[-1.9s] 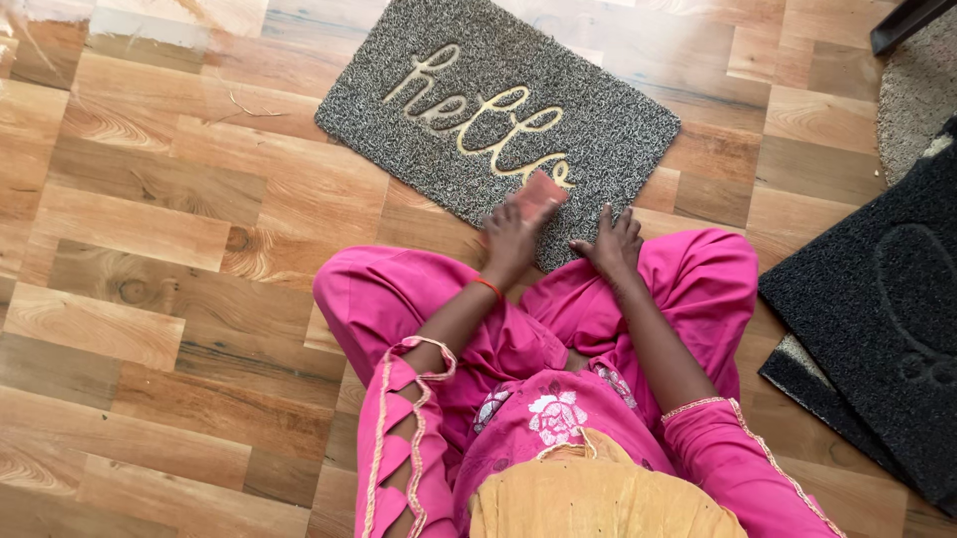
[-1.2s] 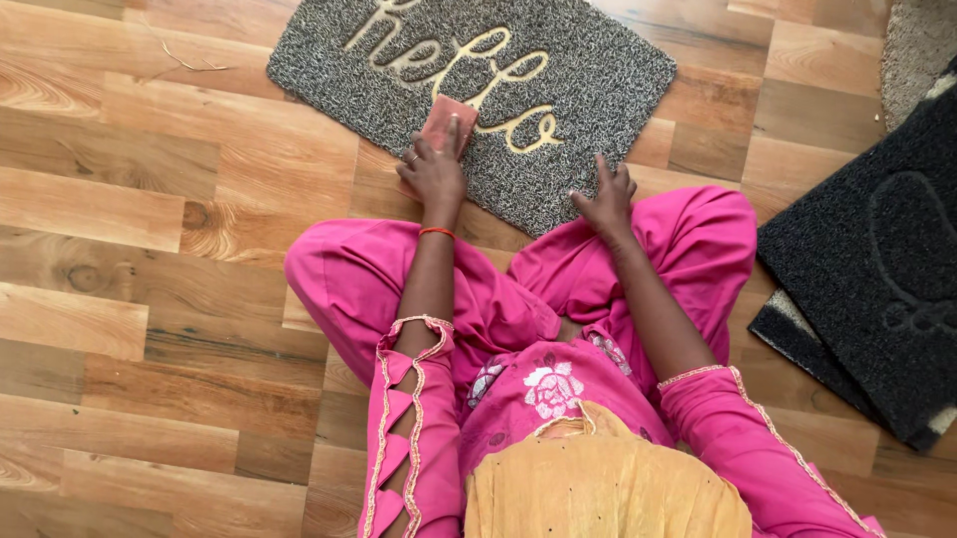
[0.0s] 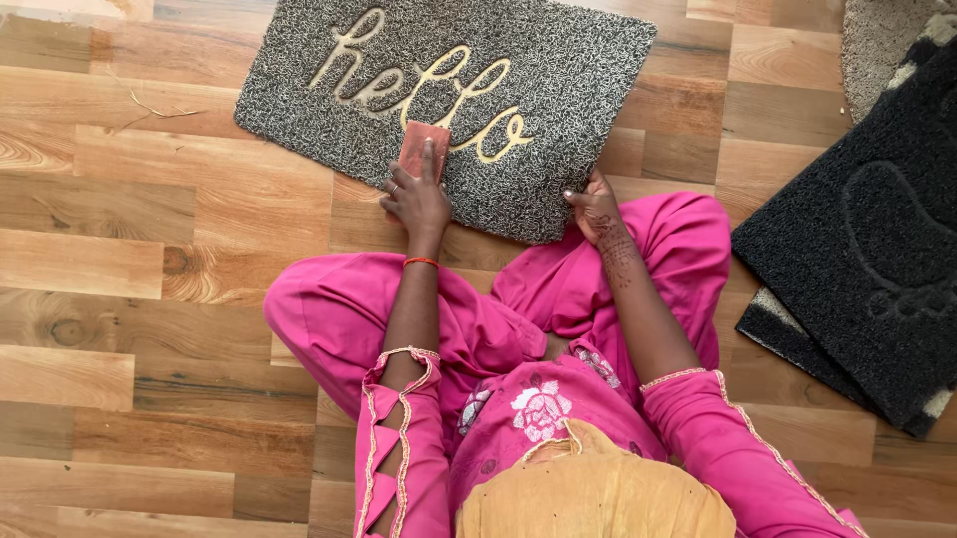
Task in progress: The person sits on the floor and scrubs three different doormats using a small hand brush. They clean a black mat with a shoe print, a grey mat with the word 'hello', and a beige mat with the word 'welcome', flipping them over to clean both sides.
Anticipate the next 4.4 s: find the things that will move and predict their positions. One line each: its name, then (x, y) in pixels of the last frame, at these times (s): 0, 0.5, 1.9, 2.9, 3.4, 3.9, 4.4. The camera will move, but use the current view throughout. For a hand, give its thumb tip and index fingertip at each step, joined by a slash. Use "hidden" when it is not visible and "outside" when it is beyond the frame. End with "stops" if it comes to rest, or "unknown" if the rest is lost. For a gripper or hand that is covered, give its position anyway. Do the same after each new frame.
reddish-brown hand brush: (422, 158) (421, 156) (471, 161) (507, 184) (367, 166) (374, 177) (385, 172)
left hand: (436, 189)/(427, 141) (439, 186)/(427, 138) (473, 193)/(476, 156) (502, 212)/(519, 183) (395, 189)/(365, 154) (388, 175)/(345, 177) (406, 170)/(356, 184)
right hand: (562, 194)/(571, 159) (566, 191)/(570, 158) (565, 187)/(605, 156) (562, 192)/(571, 159) (549, 189)/(557, 156) (521, 199)/(533, 154) (524, 192)/(532, 157)

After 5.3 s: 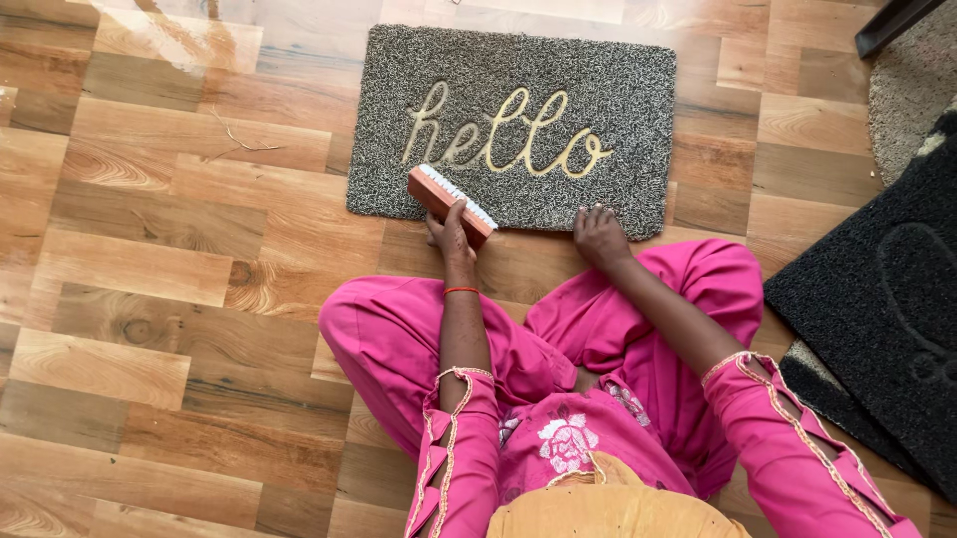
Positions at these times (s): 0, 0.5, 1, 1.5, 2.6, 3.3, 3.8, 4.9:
grey hello doormat: (511, 131) (528, 140) (571, 202) (549, 185) (527, 189) stops
reddish-brown hand brush: (453, 205) (437, 200) (430, 183) (465, 92) (559, 230) (547, 219) (480, 197) (471, 190)
left hand: (462, 200)/(432, 202) (432, 201)/(442, 189) (432, 197)/(443, 183) (497, 114)/(432, 79) (552, 259)/(556, 222) (552, 237)/(546, 216) (487, 221)/(467, 196) (485, 211)/(457, 187)
right hand: (587, 225)/(584, 206) (616, 194)/(616, 189) (703, 134)/(695, 141) (686, 47)/(689, 22) (594, 240)/(608, 203) stops

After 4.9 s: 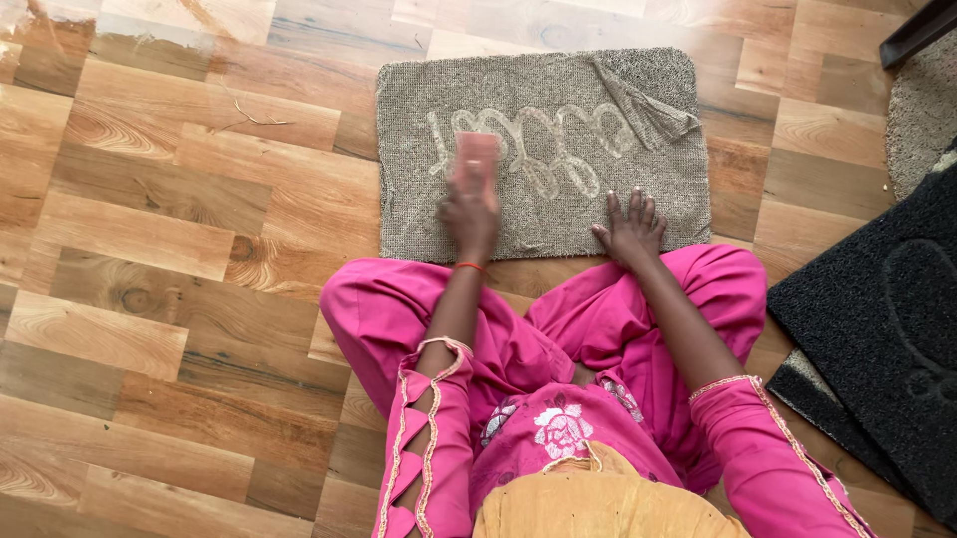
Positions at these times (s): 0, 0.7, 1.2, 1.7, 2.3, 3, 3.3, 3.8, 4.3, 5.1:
reddish-brown hand brush: (476, 169) (432, 157) (547, 166) (500, 118) (426, 91) (553, 193) (373, 179) (553, 227) (560, 225) (579, 196)
left hand: (488, 191)/(462, 165) (448, 183)/(422, 152) (549, 180)/(558, 160) (506, 117)/(501, 111) (442, 92)/(419, 97) (547, 222)/(559, 191) (396, 205)/(364, 176) (553, 254)/(543, 220) (533, 251)/(534, 241) (547, 257)/(520, 211)
right hand: (593, 226)/(612, 192) (568, 274)/(581, 230) (567, 287)/(584, 244) (571, 273)/(585, 241) (566, 284)/(584, 245) (561, 286)/(580, 243) (558, 280)/(576, 238) (569, 255)/(589, 223) (539, 251)/(558, 210) (572, 213)/(576, 194)

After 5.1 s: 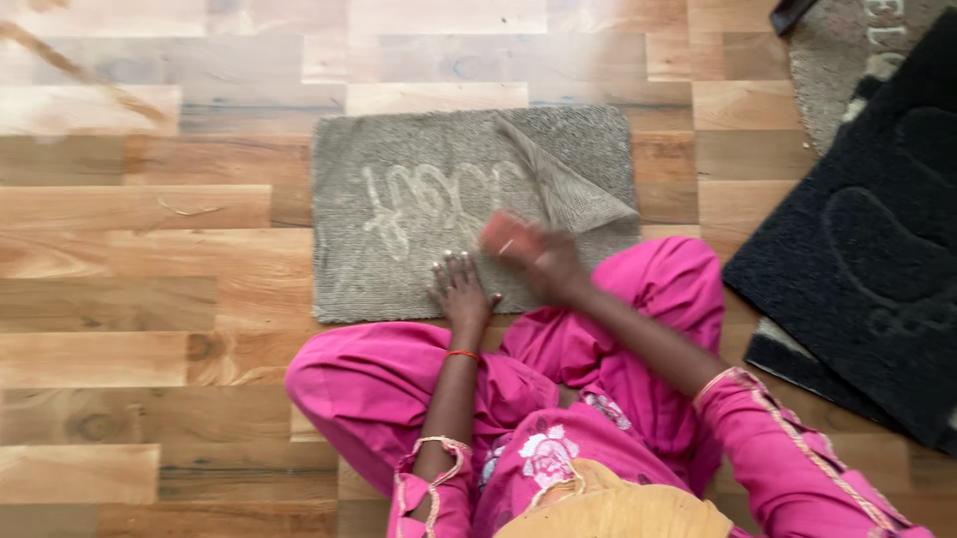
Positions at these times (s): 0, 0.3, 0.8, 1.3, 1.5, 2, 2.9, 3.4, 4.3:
reddish-brown hand brush: (513, 241) (528, 187) (484, 255) (645, 164) (537, 205) (586, 158) (522, 217) (719, 150) (572, 156)
right hand: (510, 259)/(510, 239) (545, 206)/(540, 181) (496, 289)/(487, 259) (622, 184)/(648, 154) (541, 233)/(548, 227) (574, 188)/(582, 153) (536, 227)/(538, 207) (698, 152)/(725, 136) (570, 181)/(563, 164)

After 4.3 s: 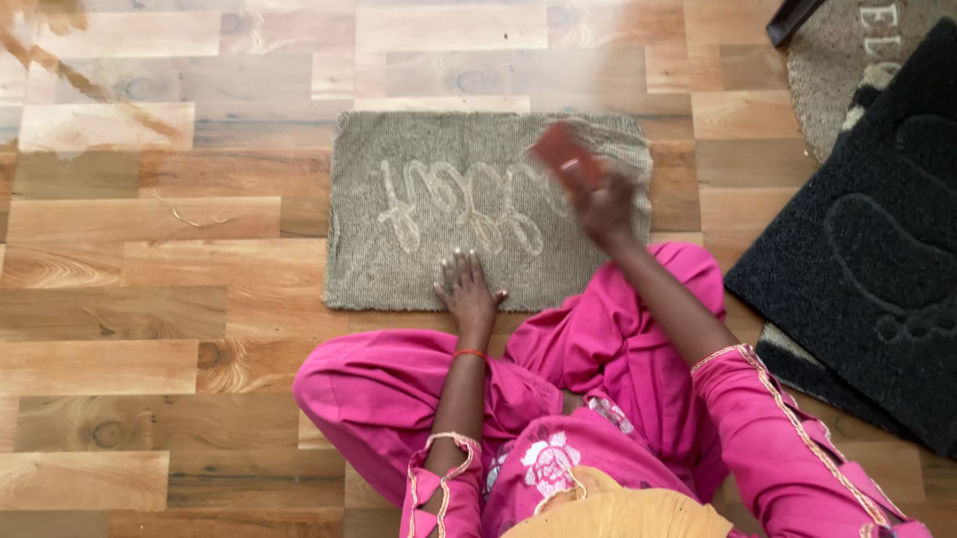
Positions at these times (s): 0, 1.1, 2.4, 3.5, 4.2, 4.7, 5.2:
grey hello doormat: (489, 209) (489, 209) (489, 209) (489, 209) (506, 185) (530, 0) outside
reddish-brown hand brush: (570, 160) (562, 179) (502, 208) (483, 222) (545, 262) (611, 25) (531, 211)
left hand: (510, 293)/(471, 252) (510, 291)/(471, 253) (513, 294)/(448, 254) (498, 279)/(450, 241) (455, 267)/(418, 263) (453, 251)/(424, 247) (451, 254)/(423, 246)
right hand: (568, 185)/(561, 168) (557, 205)/(566, 172) (511, 237)/(495, 216) (499, 253)/(477, 226) (552, 297)/(537, 265) (578, 51)/(587, 14) (528, 244)/(532, 209)

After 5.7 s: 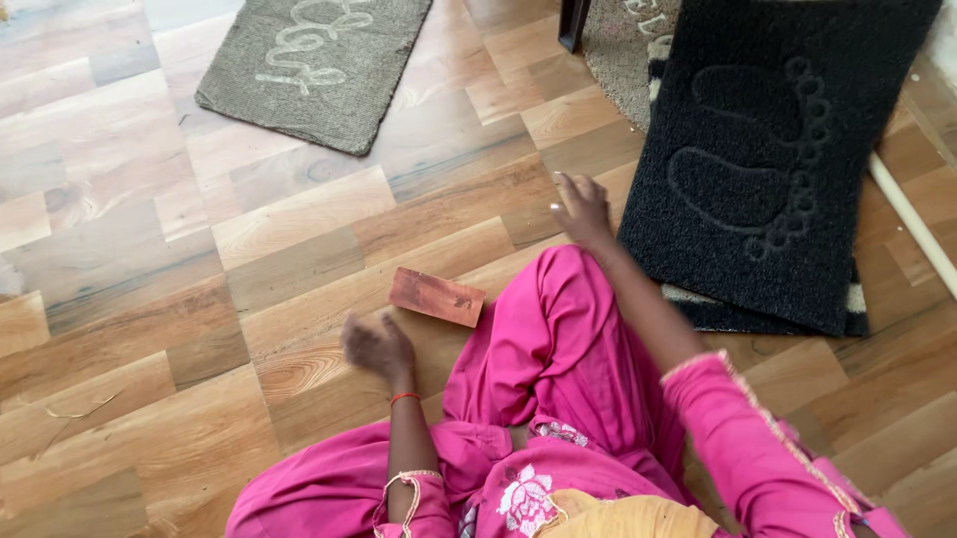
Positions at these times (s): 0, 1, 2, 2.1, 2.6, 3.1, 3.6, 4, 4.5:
reddish-brown hand brush: (437, 297) (437, 297) (437, 297) (437, 297) (437, 297) (437, 297) (435, 307) (395, 384) (331, 335)
beige oval welcome doormat: (628, 45) (634, 20) (641, 68) (604, 96) (367, 227) (344, 252) (343, 250) (343, 250) (351, 254)
left hand: (385, 313)/(347, 314) (420, 312)/(387, 296) (416, 306)/(383, 292) (413, 310)/(376, 298) (402, 329)/(361, 336) (414, 320)/(391, 320) (451, 299)/(430, 312) (385, 385)/(368, 386) (321, 345)/(286, 331)
right hand: (555, 211)/(561, 175) (591, 88)/(615, 63) (753, 86)/(741, 72) (723, 89)/(712, 83) (419, 236)/(427, 237) (417, 277)/(412, 276) (432, 287)/(416, 276) (436, 281)/(417, 271) (442, 318)/(426, 297)

